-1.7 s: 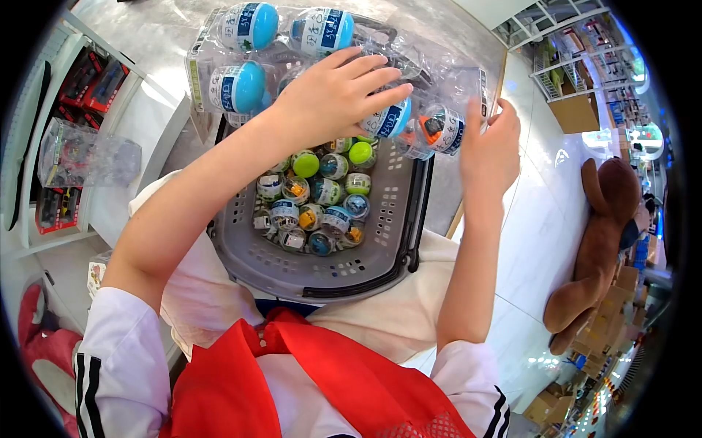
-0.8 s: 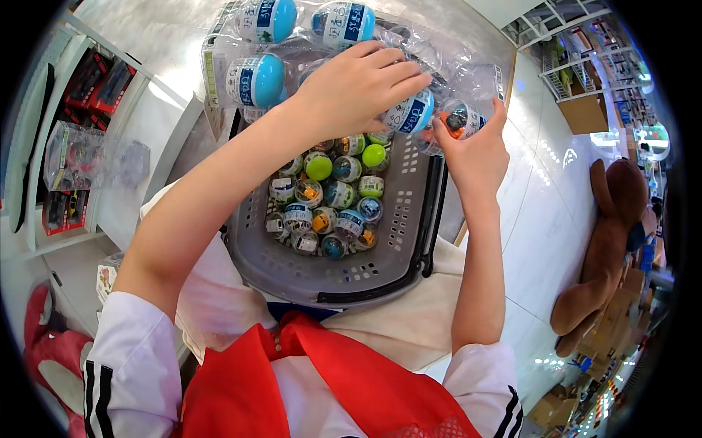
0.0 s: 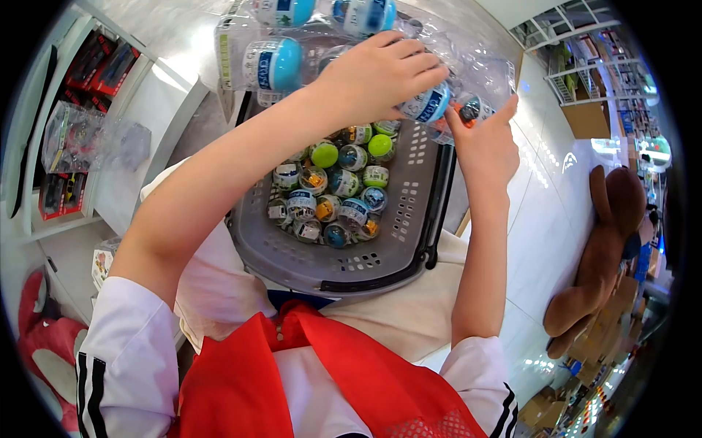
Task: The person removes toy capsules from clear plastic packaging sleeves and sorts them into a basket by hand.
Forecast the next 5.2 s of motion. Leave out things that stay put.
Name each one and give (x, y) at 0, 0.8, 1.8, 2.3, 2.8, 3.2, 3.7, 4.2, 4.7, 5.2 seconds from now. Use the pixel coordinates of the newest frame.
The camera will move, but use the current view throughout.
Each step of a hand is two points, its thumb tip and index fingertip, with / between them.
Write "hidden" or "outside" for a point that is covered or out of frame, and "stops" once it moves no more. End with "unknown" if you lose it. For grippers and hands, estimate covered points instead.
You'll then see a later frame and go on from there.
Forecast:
clear plastic capsule packaging sleeve: (367, 60) (371, 70) (375, 63) (379, 57) (373, 55) (366, 55) (359, 53) (360, 54) (377, 58) (380, 54)
toy capsule with orange toy: (472, 111) (375, 177) (370, 176) (370, 176) (370, 176) (370, 176) (370, 176) hidden hidden hidden
blue and clear toy capsule: (424, 101) (425, 99) (425, 97) (417, 85) (415, 85) (376, 133) (331, 194) stops
blue and clear toy capsule: hidden hidden hidden (364, 77) (363, 76) (365, 76) (365, 79) (360, 70) (346, 69) (345, 50)
blue and clear toy capsule: (272, 64) (273, 61) (273, 62) (269, 58) (270, 56) (271, 56) (275, 56) (266, 51) (266, 45) (266, 40)
blue and clear toy capsule: (363, 13) (362, 21) (364, 10) (368, 6) (367, 6) (364, 6) (365, 6) (358, 4) (361, 12) outside
blue and clear toy capsule: (284, 9) (283, 14) (284, 2) outside outside outside outside outside outside outside
left hand: (393, 104)/(443, 71) (393, 99)/(445, 70) (390, 101)/(443, 71) (366, 90)/(412, 34) (365, 90)/(407, 37) (367, 87)/(407, 37) (366, 90)/(402, 37) (365, 32)/outside (321, 12)/outside outside/(233, 8)
right hand: (451, 113)/(514, 105) (372, 197)/(375, 159) (412, 135)/(436, 116) (388, 96)/(449, 74) (395, 90)/(446, 72) (373, 145)/(386, 107) (331, 205)/(332, 175) (339, 173)/(332, 164) (499, 105)/(529, 102) (495, 99)/(492, 124)

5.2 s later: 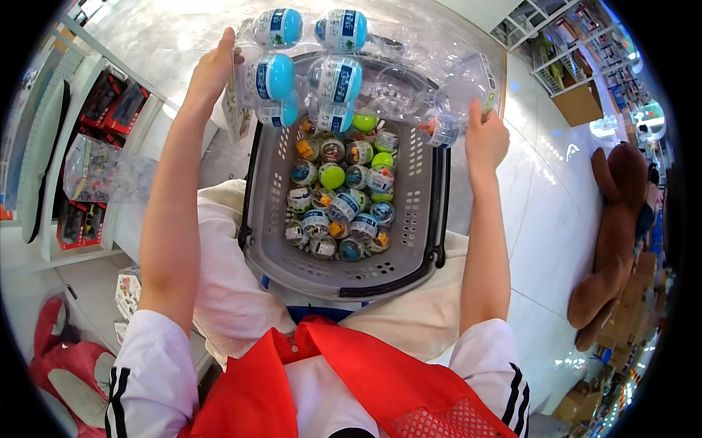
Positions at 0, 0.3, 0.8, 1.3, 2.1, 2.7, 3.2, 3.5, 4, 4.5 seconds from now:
clear plastic capsule packaging sleeve: (364, 79) (365, 84) (372, 86) (371, 84) (373, 84) (371, 84) (375, 82) (371, 93) (386, 90) (379, 96)
toy capsule with orange toy: (440, 129) (462, 137) (467, 135) (466, 136) (465, 137) (467, 138) (468, 131) (474, 114) (473, 99) (469, 95)
blue and clear toy capsule: (332, 115) (344, 107) (354, 101) (354, 101) (353, 103) (356, 103) (355, 101) (346, 78) (361, 58) (364, 59)
blue and clear toy capsule: (276, 111) (276, 96) (291, 90) (290, 91) (289, 92) (291, 92) (289, 91) (275, 73) (301, 48) (299, 44)
blue and clear toy capsule: (336, 79) (355, 52) (366, 51) (366, 51) (365, 53) (367, 54) (364, 49) (355, 38) (369, 32) hidden
blue and clear toy capsule: (270, 77) (286, 44) (301, 40) (303, 40) (302, 42) (305, 42) (300, 40) (290, 32) (311, 25) (315, 27)
blue and clear toy capsule: (341, 30) (360, 23) (370, 30) (368, 31) (367, 32) (371, 31) (367, 28) hidden hidden hidden
blue and clear toy capsule: (276, 28) (305, 15) (317, 21) (317, 24) (315, 23) (317, 24) (311, 22) hidden hidden hidden
left hand: (227, 29)/(237, 50) (235, 29)/(247, 44) (244, 66)/(255, 46) (224, 25)/outside (215, 32)/(208, 27) (218, 63)/(188, 57) (249, 40)/(277, 47) (219, 33)/(245, 40) (286, 28)/(279, 6) (355, 77)/(363, 39)
right hand: (472, 99)/(475, 123) (489, 93)/(497, 121) (485, 89)/(487, 104) (485, 87)/(485, 101) (485, 89)/(486, 104) (485, 88)/(485, 104) (497, 112)/(485, 103) (494, 100)/(482, 106) (503, 83)/(505, 87) (454, 86)/(485, 83)

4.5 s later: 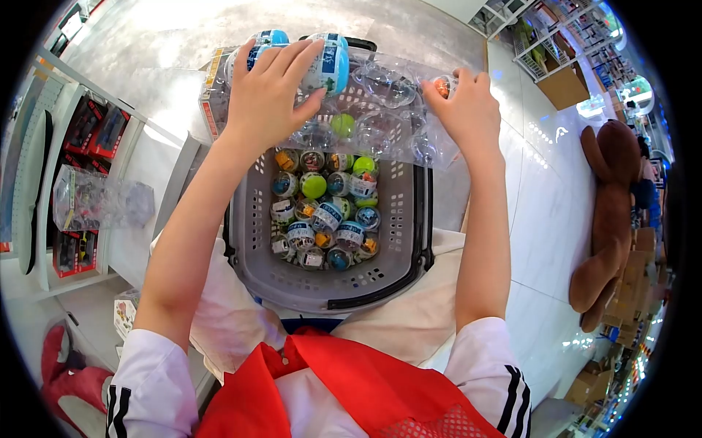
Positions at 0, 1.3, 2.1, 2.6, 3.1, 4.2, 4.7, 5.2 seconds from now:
clear plastic capsule packaging sleeve: (342, 104) (329, 108) (323, 101) (317, 111) (320, 110) (314, 109) (302, 112) (309, 107)
toy capsule with orange toy: (444, 90) (360, 184) stops
blue and clear toy capsule: (325, 66) (318, 64) (305, 63) (328, 63) (279, 224) stops
left hand: (317, 86)/(320, 45) (277, 61)/(263, 13) (275, 78)/(254, 44) (274, 78)/(253, 44) (275, 73)/(256, 38) (253, 91)/(228, 41) (250, 100)/(228, 44) (245, 102)/(221, 44)
right hand: (426, 83)/(460, 76) (345, 217)/(348, 203) (281, 74)/(338, 46) (310, 57)/(350, 38) (275, 234)/(276, 202) (220, 133)/(230, 117) (218, 73)/(285, 42) (228, 55)/(271, 55)

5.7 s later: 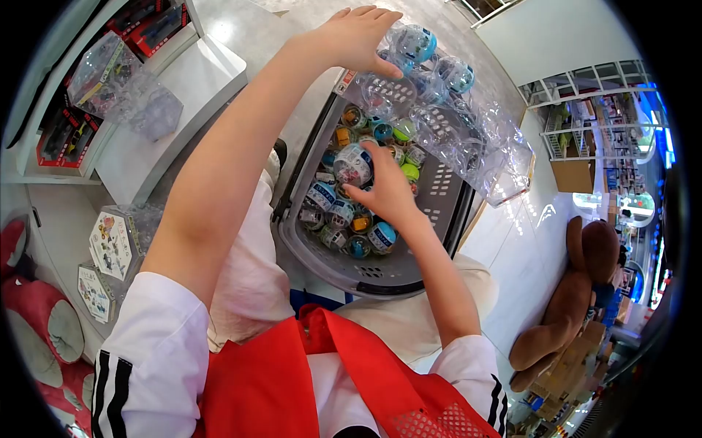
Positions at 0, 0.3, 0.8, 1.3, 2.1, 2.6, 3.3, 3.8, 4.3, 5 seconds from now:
clear plastic capsule packaging sleeve: (437, 115) (435, 113) (436, 113) (425, 116) (432, 121) (444, 122) (455, 137) (446, 132) (447, 141) (446, 159)
blue and clear toy capsule: (353, 165) (348, 169) (341, 174) stops
blue and clear toy capsule: (453, 76) (453, 75) (451, 80) (455, 85) (453, 168) (378, 171) (382, 176) stops
blue and clear toy capsule: (415, 44) (413, 44) (409, 49) (407, 52) (409, 55) (420, 53) (438, 71) (428, 79) (428, 83) (430, 113)
blue and clear toy capsule: hidden hidden hidden hidden hidden (441, 100) (448, 108) (453, 113) (456, 123) hidden
left hand: (391, 71)/(398, 14) (389, 73)/(397, 15) (382, 86)/(395, 23) (380, 96)/(392, 29) (379, 89)/(399, 27) (391, 75)/(411, 27) (402, 93)/(428, 50) (397, 103)/(426, 53) (392, 104)/(421, 55) (396, 138)/(413, 98)
right hand: (352, 188)/(366, 144) (341, 195)/(346, 159) (392, 117)/(397, 106) (431, 62)/(443, 85) (489, 167)/(444, 135) (373, 183)/(383, 158) (479, 89)/(471, 89) (411, 54)/(424, 69) (415, 56)/(430, 72) (407, 89)/(415, 94)

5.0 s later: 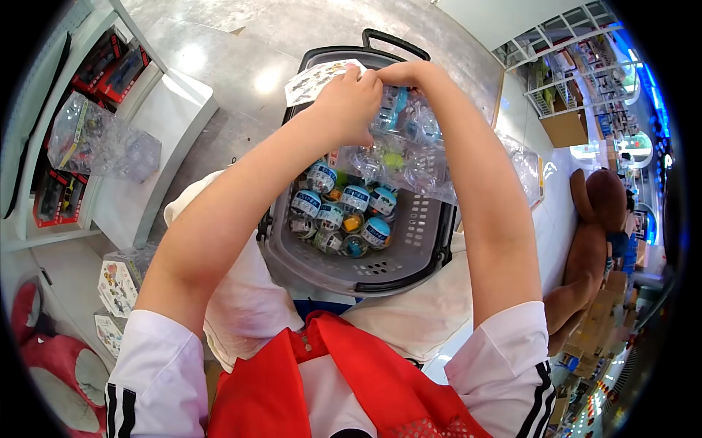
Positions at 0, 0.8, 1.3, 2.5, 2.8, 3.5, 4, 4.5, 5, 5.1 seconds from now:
clear plastic capsule packaging sleeve: (417, 142) (416, 133) (413, 92) (412, 89) (413, 98) (427, 110) (445, 75) (417, 90) stops
blue and clear toy capsule: (393, 99) (403, 85) (367, 32) (324, 145) (335, 148) stops
blue and clear toy capsule: hidden hidden (404, 57) (411, 63) (409, 73) (429, 85) (448, 30) (417, 44) (419, 56) (417, 57)
blue and clear toy capsule: hidden hidden hidden (374, 51) (370, 55) (378, 62) (394, 6) (366, 21) (357, 33) (355, 34)
left hand: (361, 133)/(368, 87) (369, 109)/(387, 59) (332, 73)/(346, 21) (337, 47)/(354, 6) (344, 62)/(360, 18) (345, 35)/(332, 37) (314, 0)/(321, 9) (322, 32)/(312, 27) (323, 24)/(308, 37) (327, 34)/(311, 50)
right hand: (362, 80)/(375, 82) (379, 53)/(392, 65) (333, 12)/(370, 29) (323, 159)/(332, 129) (333, 167)/(340, 133) (512, 132)/(507, 139) (521, 139)/(537, 119) (508, 127)/(504, 123) stops

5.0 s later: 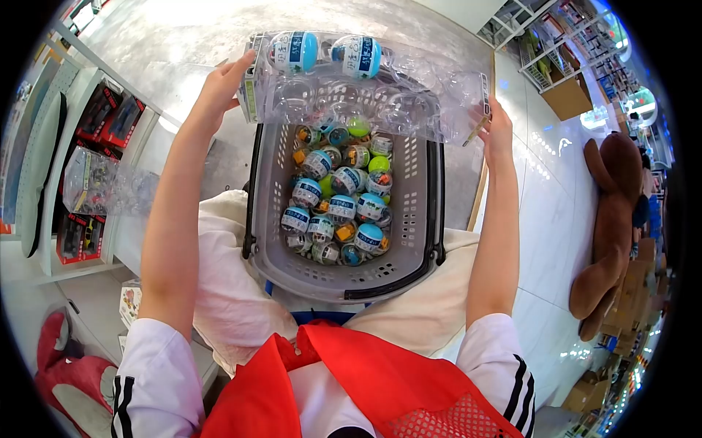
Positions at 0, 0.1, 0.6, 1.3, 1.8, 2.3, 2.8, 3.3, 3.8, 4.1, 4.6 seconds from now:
clear plastic capsule packaging sleeve: (365, 90) (365, 91) (373, 84) (375, 90) (364, 86) (360, 89) (358, 85) (366, 83) (371, 76) (369, 80) (356, 78)
blue and clear toy capsule: (356, 56) (356, 57) (357, 120) (363, 81) (357, 70) (350, 68) (370, 81) (377, 143) (371, 141) (371, 141) hidden
blue and clear toy capsule: (293, 51) (293, 53) (305, 121) (295, 76) (296, 70) (298, 69) (300, 68) (298, 68) (296, 67) (293, 67) (292, 58)
left hand: (254, 55)/(255, 67) (262, 62)/(261, 77) (291, 90)/(254, 52) (300, 88)/(281, 39) (299, 95)/(288, 38) (299, 93)/(289, 37) (304, 94)/(290, 38) (302, 94)/(288, 37) (302, 94)/(288, 36) (292, 93)/(288, 38) (284, 104)/(279, 37)
right hand: (483, 99)/(478, 100) (478, 99)/(474, 101) (467, 129)/(473, 110) (475, 92)/(488, 101) (358, 86)/(391, 57) (335, 72)/(374, 45) (381, 68)/(367, 66) (364, 148)/(387, 134) (340, 147)/(338, 147) (278, 94)/(296, 60) (273, 77)/(314, 45)

